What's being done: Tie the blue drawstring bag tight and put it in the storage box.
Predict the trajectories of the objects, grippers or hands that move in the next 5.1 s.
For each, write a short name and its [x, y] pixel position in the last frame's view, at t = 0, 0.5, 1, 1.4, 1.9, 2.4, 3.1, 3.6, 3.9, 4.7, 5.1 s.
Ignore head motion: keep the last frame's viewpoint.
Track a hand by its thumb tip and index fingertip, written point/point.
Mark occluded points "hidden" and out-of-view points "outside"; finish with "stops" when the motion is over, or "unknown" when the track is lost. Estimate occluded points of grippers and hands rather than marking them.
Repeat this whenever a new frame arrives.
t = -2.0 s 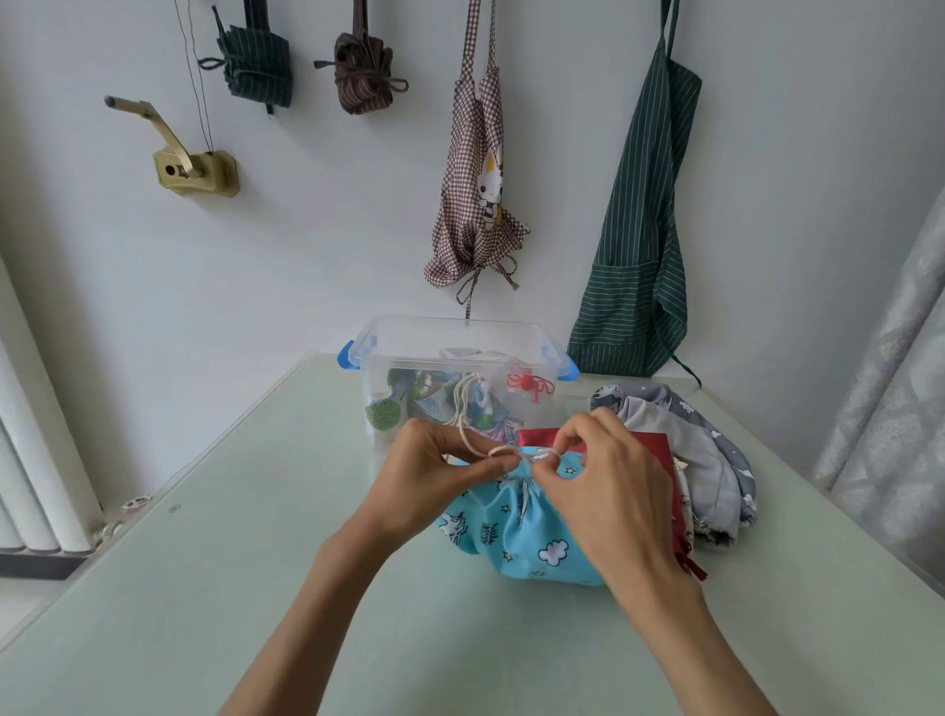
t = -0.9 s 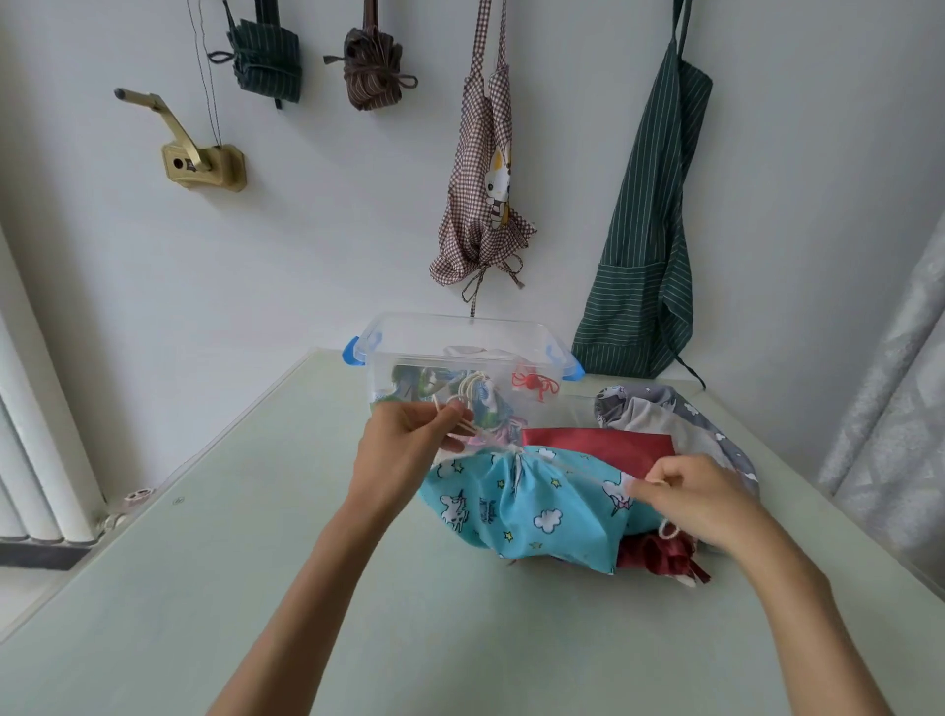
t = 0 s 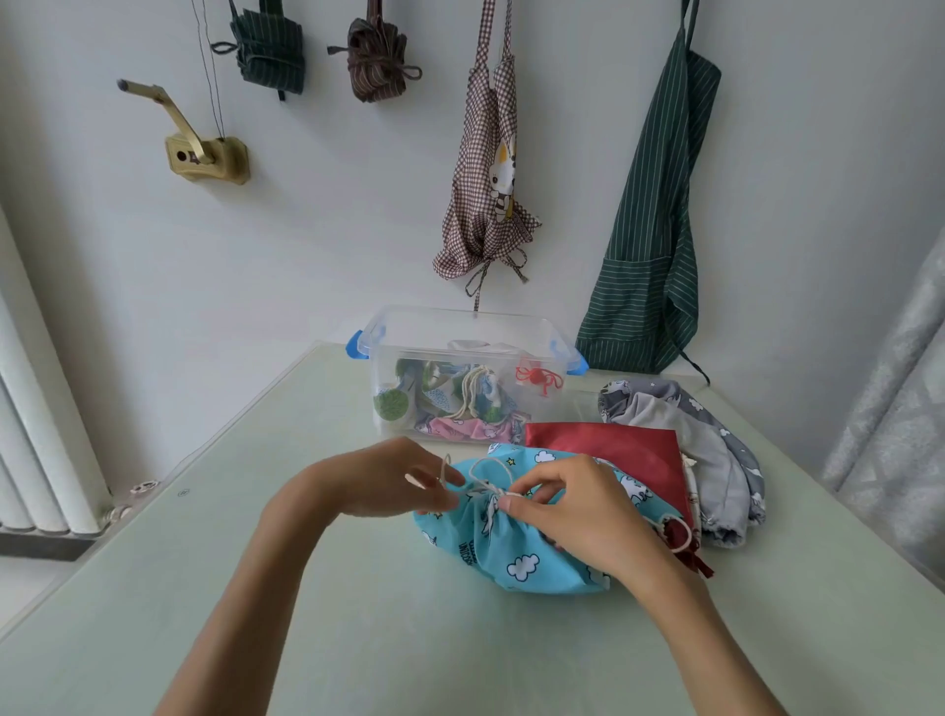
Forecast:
blue cloud-print drawstring bag: [524, 524] [518, 538] [522, 516] [525, 506] [529, 512] [526, 545] [537, 541] [536, 535] [534, 517] [523, 513] [527, 519]
left hand: [459, 490]/[474, 486] [476, 449]/[450, 497] [483, 425]/[492, 444] [477, 416]/[493, 435] [485, 406]/[497, 418] [523, 500]/[530, 522] [540, 483]/[544, 529] [517, 473]/[528, 502] [503, 464]/[512, 473] [500, 468]/[505, 453] [501, 479]/[501, 463]
right hand: [494, 496]/[502, 495] [516, 536]/[505, 519] [519, 490]/[523, 500] [538, 463]/[539, 488] [547, 480]/[559, 512] [540, 476]/[576, 522] [558, 488]/[533, 467] [550, 450]/[557, 484] [573, 438]/[631, 493] [506, 462]/[508, 481] [510, 475]/[502, 474]

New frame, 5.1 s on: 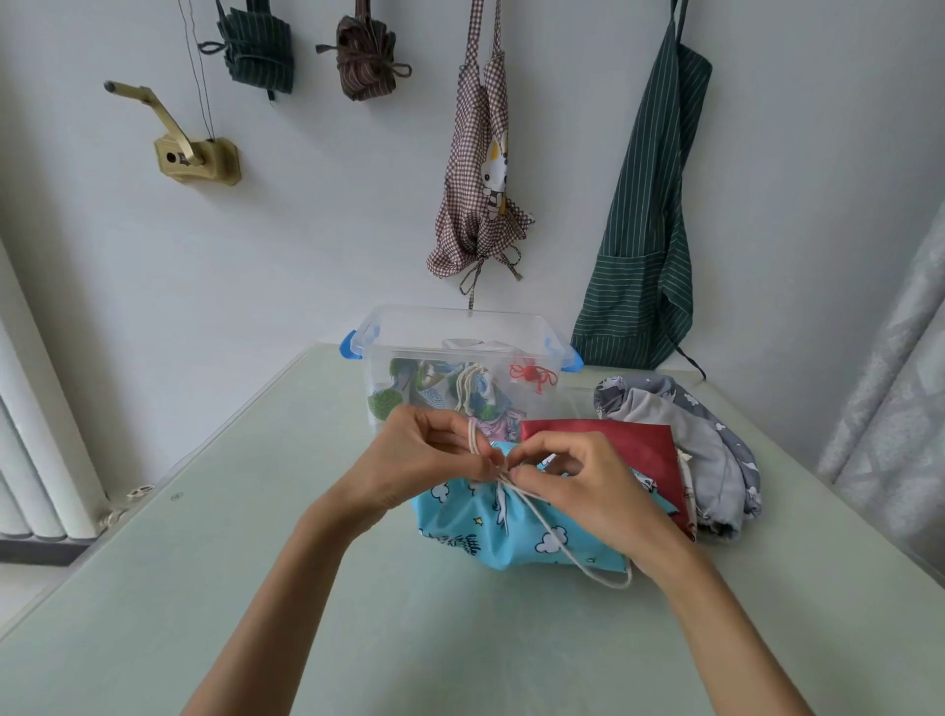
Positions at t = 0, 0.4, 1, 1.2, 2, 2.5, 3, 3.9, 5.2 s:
blue cloud-print drawstring bag: [520, 517] [516, 505] [524, 504] [517, 498] [528, 509] [517, 545] [518, 552] [508, 289] [462, 356]
left hand: [494, 477]/[493, 461] [495, 432]/[491, 423] [496, 437]/[489, 429] [479, 430]/[469, 428] [491, 460]/[477, 468] [491, 523]/[489, 418] [480, 543]/[517, 441] [471, 272]/[466, 260] [433, 333]/[430, 316]
right hand: [502, 474]/[495, 472] [503, 444]/[497, 448] [528, 430]/[526, 437] [538, 431]/[543, 443] [564, 394]/[580, 472] [536, 529]/[570, 440] [512, 537]/[522, 509] [563, 289]/[547, 270] [505, 344]/[503, 365]

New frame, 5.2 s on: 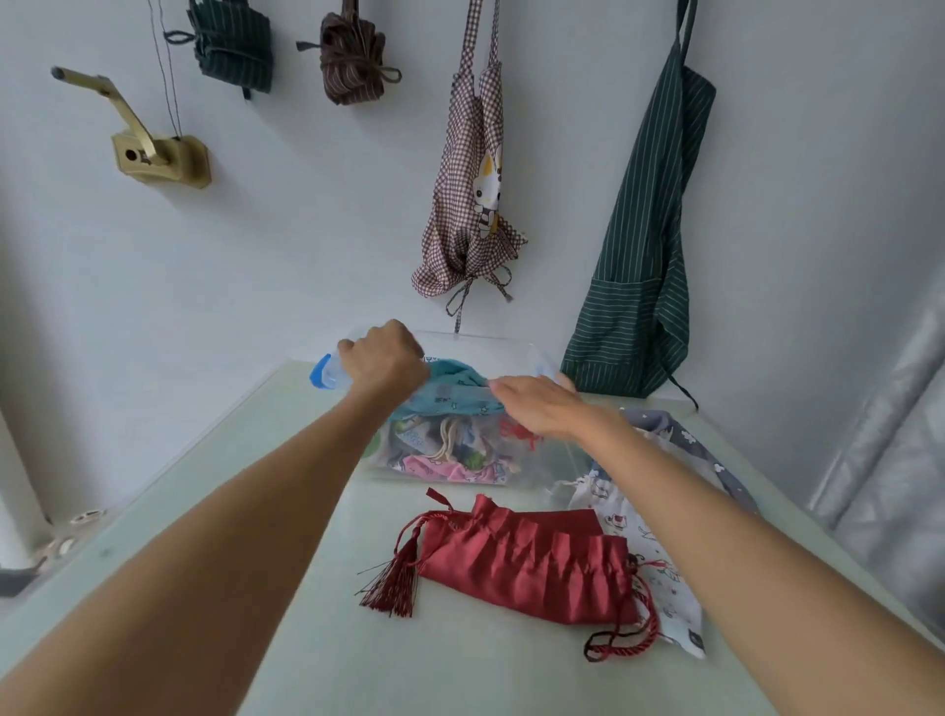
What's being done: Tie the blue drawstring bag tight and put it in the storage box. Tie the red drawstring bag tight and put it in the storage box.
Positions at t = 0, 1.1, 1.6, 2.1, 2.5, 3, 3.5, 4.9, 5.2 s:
red satin drawstring bag: [529, 561] [547, 567] [533, 563] [524, 561] [525, 568] [517, 575] [482, 574] [484, 580] [489, 580]
left hand: [416, 363]/[413, 343] [421, 574]/[418, 574] [274, 549]/[274, 557] [273, 561]/[259, 528] [465, 639]/[462, 579] [406, 599]/[405, 600] [355, 622]/[357, 624] [399, 591]/[433, 605] [395, 555]/[427, 559]
right hand: [495, 379]/[492, 399] [732, 582]/[738, 610] [832, 607]/[826, 631] [790, 626]/[801, 617] [624, 686]/[631, 643] [609, 657]/[615, 662] [573, 695]/[587, 705] [511, 704]/[535, 682] [554, 615]/[560, 655]

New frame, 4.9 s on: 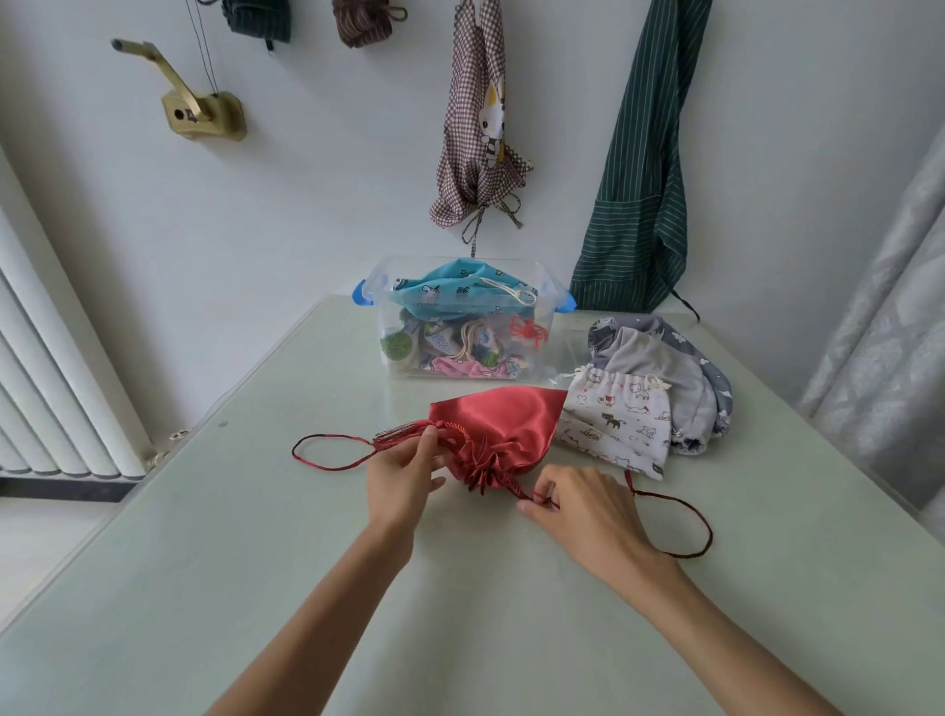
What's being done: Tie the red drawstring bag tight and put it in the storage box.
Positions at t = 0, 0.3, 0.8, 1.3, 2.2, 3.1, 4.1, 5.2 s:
red satin drawstring bag: [496, 434] [499, 431] [492, 445] [499, 450] [492, 437] [489, 434] [476, 423] [482, 420]
left hand: [433, 427]/[457, 435] [429, 404]/[451, 406] [417, 425]/[435, 428] [449, 397]/[472, 407] [516, 419]/[507, 443] [508, 375]/[526, 401] [496, 387]/[503, 379] [500, 357]/[504, 353]
right hand: [514, 497]/[532, 490] [543, 442]/[546, 464] [535, 457]/[554, 483] [501, 490]/[514, 502] [516, 352]/[544, 384] [507, 396]/[498, 398] [501, 392]/[486, 380] [504, 369]/[495, 367]

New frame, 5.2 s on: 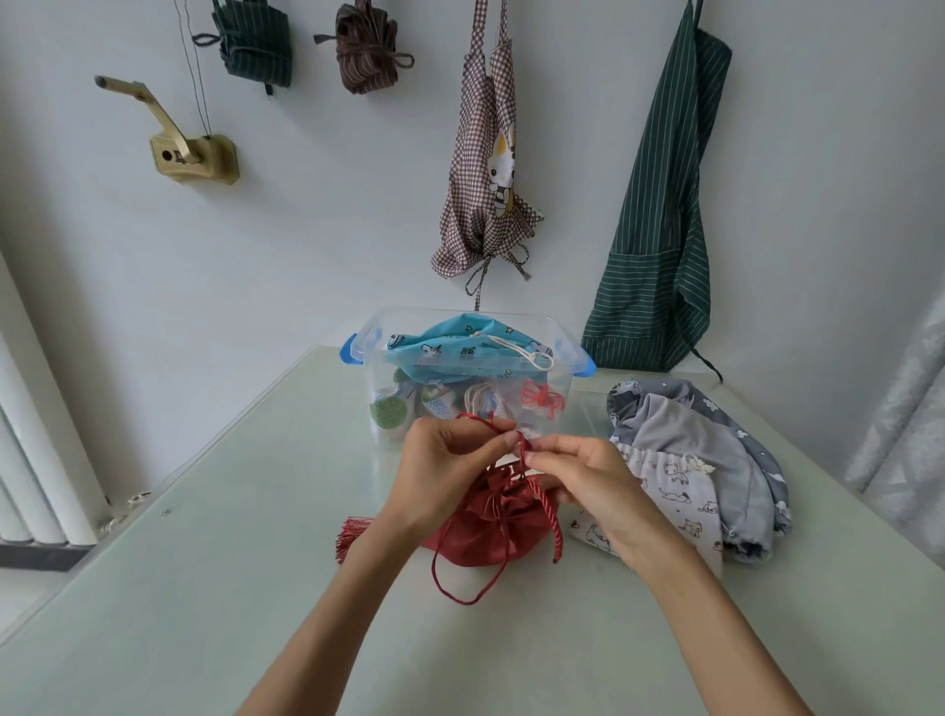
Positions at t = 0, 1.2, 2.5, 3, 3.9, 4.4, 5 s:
red satin drawstring bag: [492, 521] [498, 507] [497, 431] [515, 522] [529, 524] [530, 526] [514, 543]
left hand: [514, 438]/[519, 433] [507, 418]/[524, 446] [393, 357]/[433, 357] [414, 493]/[414, 538] [525, 527]/[514, 546] [500, 471]/[524, 483] [511, 470]/[527, 478]
right hand: [519, 453]/[508, 450] [549, 408]/[539, 417] [640, 379]/[637, 406] [601, 585]/[618, 592] [587, 560]/[566, 596] [575, 506]/[579, 523] [528, 498]/[536, 522]

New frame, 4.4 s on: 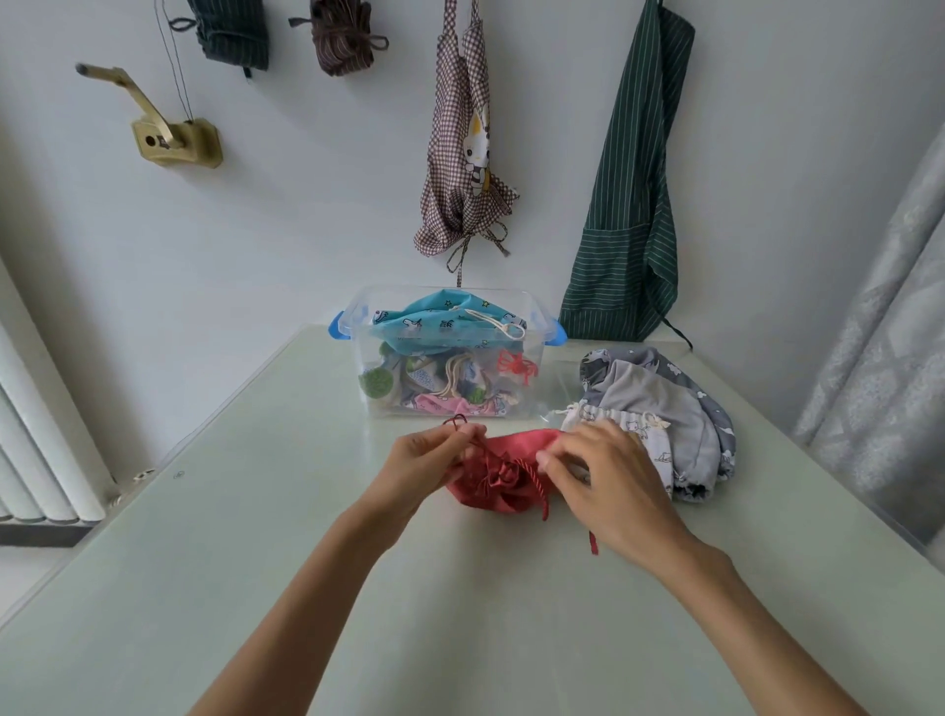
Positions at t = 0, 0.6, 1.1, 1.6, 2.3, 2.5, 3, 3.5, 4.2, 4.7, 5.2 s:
red satin drawstring bag: [499, 471] [487, 487] [500, 506] [495, 492] [490, 470] [498, 472] [496, 466] [509, 465] [513, 435] [503, 461] [474, 497]
left hand: [473, 426]/[494, 435] [484, 426]/[498, 432] [527, 450]/[524, 491] [501, 415]/[523, 445] [487, 422]/[491, 419] [501, 435]/[501, 423] [490, 419]/[489, 408] [487, 394]/[478, 395] [463, 391]/[464, 396] [472, 407]/[465, 416] [442, 426]/[417, 420]
right hand: [536, 452]/[541, 467] [498, 449]/[505, 469] [519, 375]/[527, 419] [504, 443]/[492, 433] [520, 405]/[522, 449] [506, 409]/[492, 421] [495, 419]/[495, 424] [493, 396]/[482, 404] [524, 389]/[519, 396] [543, 402]/[564, 425] [509, 519]/[492, 432]

